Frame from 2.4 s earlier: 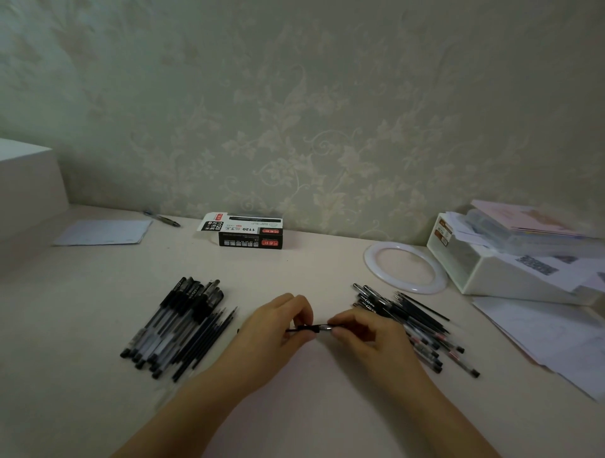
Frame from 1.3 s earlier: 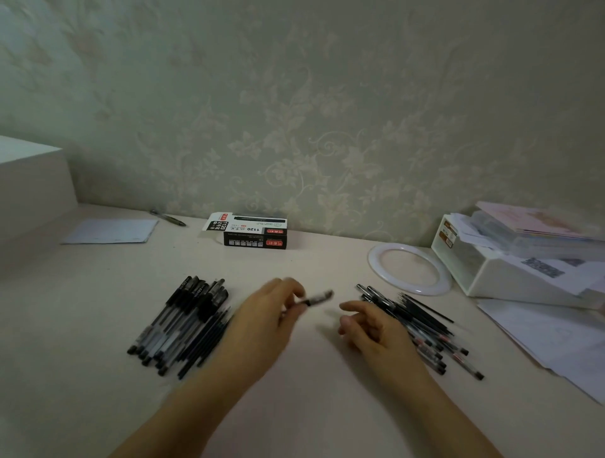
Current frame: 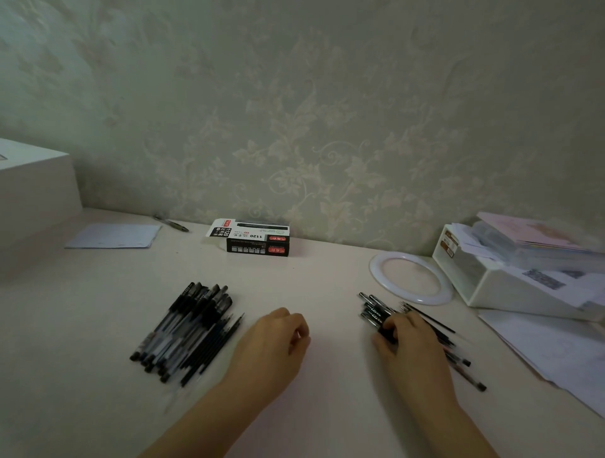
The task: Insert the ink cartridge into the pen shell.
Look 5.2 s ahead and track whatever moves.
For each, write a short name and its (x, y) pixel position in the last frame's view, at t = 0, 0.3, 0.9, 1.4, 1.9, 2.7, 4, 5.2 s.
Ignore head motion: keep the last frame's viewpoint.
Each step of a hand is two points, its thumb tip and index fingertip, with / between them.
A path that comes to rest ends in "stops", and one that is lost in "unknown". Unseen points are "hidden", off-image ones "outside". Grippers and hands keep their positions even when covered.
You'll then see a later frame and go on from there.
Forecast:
clear pen with black grip: (388, 335) (383, 347) (325, 333) (315, 342) (299, 318) (317, 334) stops
pen cap with black clip: hidden (354, 328) (342, 315) (340, 332) (354, 329) hidden hidden hidden
silver cone pen tip: hidden hidden hidden hidden (317, 305) (342, 334) (341, 330) (339, 330)
left hand: (307, 328)/(309, 332) (312, 336)/(315, 342) (331, 334)/(338, 327) (340, 337)/(319, 356) (321, 325)/(300, 322) (331, 332)/(334, 334) (327, 332)/(324, 340) (333, 333)/(335, 330)
right hand: (375, 334)/(383, 332) (365, 335)/(372, 344) (339, 324)/(330, 330) (336, 325)/(337, 338) (352, 330)/(353, 328) (341, 325)/(341, 335) (335, 340)/(334, 326) (339, 330)/(337, 328)

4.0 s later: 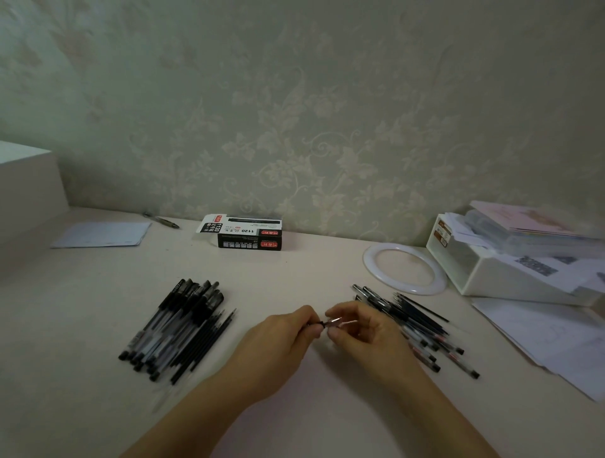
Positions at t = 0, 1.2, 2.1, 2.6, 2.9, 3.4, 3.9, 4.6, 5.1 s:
clear pen with black grip: (312, 327) (307, 328) (307, 325) (304, 327) (306, 330) (310, 329) (305, 329) (265, 298) (233, 310)
silver cone pen tip: (333, 322) (331, 322) (338, 334) stops
black ink cartridge: hidden hidden (325, 316) (330, 313) (335, 315) (360, 305) (425, 310) hidden hidden
left hand: (319, 325)/(316, 334) (324, 326)/(327, 322) (314, 322)/(330, 316) (316, 323)/(335, 309) (320, 327)/(342, 310) (316, 331)/(342, 313) (315, 327)/(334, 314) (274, 302)/(270, 291) (230, 307)/(226, 312)
right hand: (328, 332)/(327, 319) (331, 323)/(329, 321) (339, 336)/(332, 334) (336, 317)/(329, 318) (346, 308)/(339, 309) (361, 302)/(353, 303) (430, 313)/(424, 309) (400, 305)/(396, 305) (357, 314)/(352, 308)

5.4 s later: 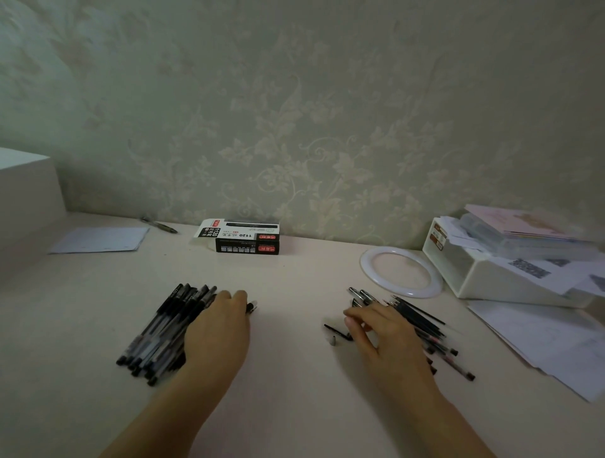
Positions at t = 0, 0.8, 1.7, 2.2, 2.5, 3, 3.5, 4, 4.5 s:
clear pen with black grip: (247, 310) (306, 331) (298, 332) (292, 327) (292, 322) (299, 335) stops
silver cone pen tip: (333, 341) (333, 341) (333, 341) (333, 341) (332, 337) (331, 329) (326, 334) (326, 328) (330, 330)
black ink cartridge: hidden (346, 322) (364, 312) (330, 303) (324, 306) hidden hidden hidden hidden
left hand: (245, 303)/(240, 306) (330, 333)/(316, 335) (322, 325)/(327, 321) (316, 312)/(322, 303) (312, 312)/(325, 306) (320, 330)/(328, 323) (323, 337)/(327, 335) (323, 332)/(327, 330) (329, 336)/(332, 333)
right hand: (349, 321)/(344, 317) (360, 305)/(347, 315) (366, 304)/(356, 313) (326, 321)/(332, 323) (317, 345)/(323, 338) (332, 329)/(330, 327) (325, 335)/(324, 332) (325, 328)/(329, 339) (328, 324)/(337, 349)

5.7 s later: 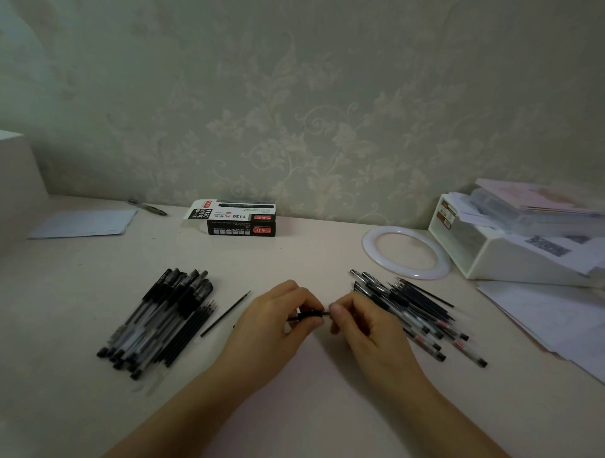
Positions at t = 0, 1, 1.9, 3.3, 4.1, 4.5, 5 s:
clear pen with black grip: (291, 318) (290, 322) (293, 326) (124, 311) stops
clear pen with black grip: hidden hidden hidden hidden (352, 316) (303, 316) (298, 325)
pen cap with black clip: hidden hidden hidden hidden (360, 270) (341, 303) (331, 313)
left hand: (322, 318)/(322, 315) (315, 322)/(320, 313) (322, 323)/(321, 325) (289, 299)/(294, 295) (319, 312)/(316, 316) (319, 317)/(330, 312) (326, 321)/(316, 322)
right hand: (330, 308)/(331, 323) (329, 321)/(325, 315) (328, 321)/(326, 315) (357, 304)/(352, 299) (352, 290)/(348, 297) (325, 309)/(327, 302) (324, 311)/(328, 323)

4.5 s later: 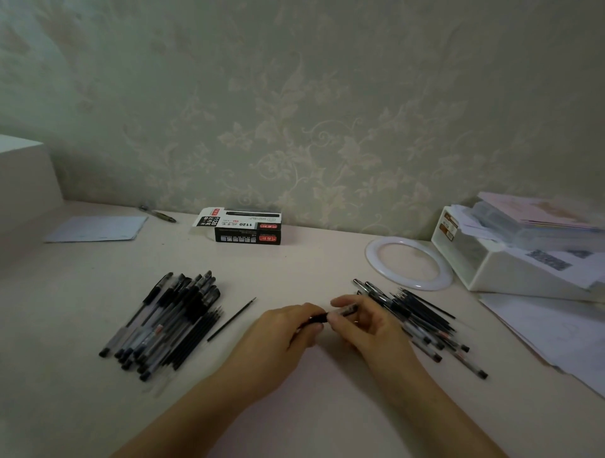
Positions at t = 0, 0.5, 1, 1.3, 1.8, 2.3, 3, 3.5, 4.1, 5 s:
pen cap with black clip: (344, 312) (334, 321) (339, 319) (335, 323) (336, 341) stops
silver cone pen tip: hidden hidden (319, 308) (323, 316) (331, 323) (331, 318) (331, 325) (333, 324) (346, 325) (350, 327)
black ink cartridge: hidden hidden hidden hidden hidden hidden hidden hidden (330, 317) (346, 300)
left hand: (322, 325)/(333, 320) (329, 328)/(320, 329) (311, 317)/(305, 317) (312, 324)/(310, 320) (322, 324)/(325, 325) (325, 329)/(323, 327) (323, 327)/(321, 332) (327, 332)/(334, 325) (316, 323)/(337, 309) (321, 316)/(343, 291)
right hand: (328, 317)/(330, 310) (328, 319)/(330, 331) (341, 328)/(341, 329) (340, 327)/(340, 329) (332, 319)/(331, 328) (328, 325)/(328, 311) (329, 320)/(331, 331) (332, 323)/(334, 323) (347, 330)/(340, 328) (360, 293)/(354, 298)

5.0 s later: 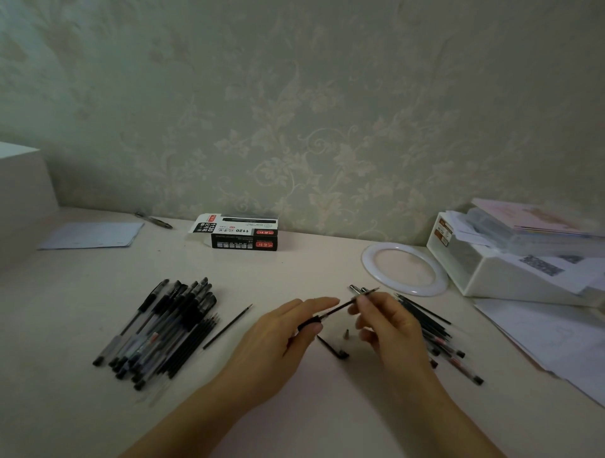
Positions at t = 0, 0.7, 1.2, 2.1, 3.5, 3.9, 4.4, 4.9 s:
clear pen with black grip: (300, 328) (298, 326) (293, 325) (261, 303) (294, 327) (291, 329) stops
black ink cartridge: (342, 306) (393, 276) (417, 314) hidden hidden hidden hidden hidden
black ink cartridge: (228, 327) (228, 327) (228, 327) (268, 310) (361, 305) (320, 316) stops
left hand: (317, 323)/(339, 298) (316, 324)/(331, 301) (311, 321)/(325, 306) (270, 302)/(262, 301) (315, 321)/(323, 317) (315, 322)/(325, 312) stops
right hand: (356, 300)/(350, 304) (398, 288)/(383, 284) (421, 315)/(413, 307) (364, 315)/(356, 305) (383, 296)/(374, 303) (320, 336)/(329, 330) (324, 342)/(331, 342) (345, 327)/(341, 321)

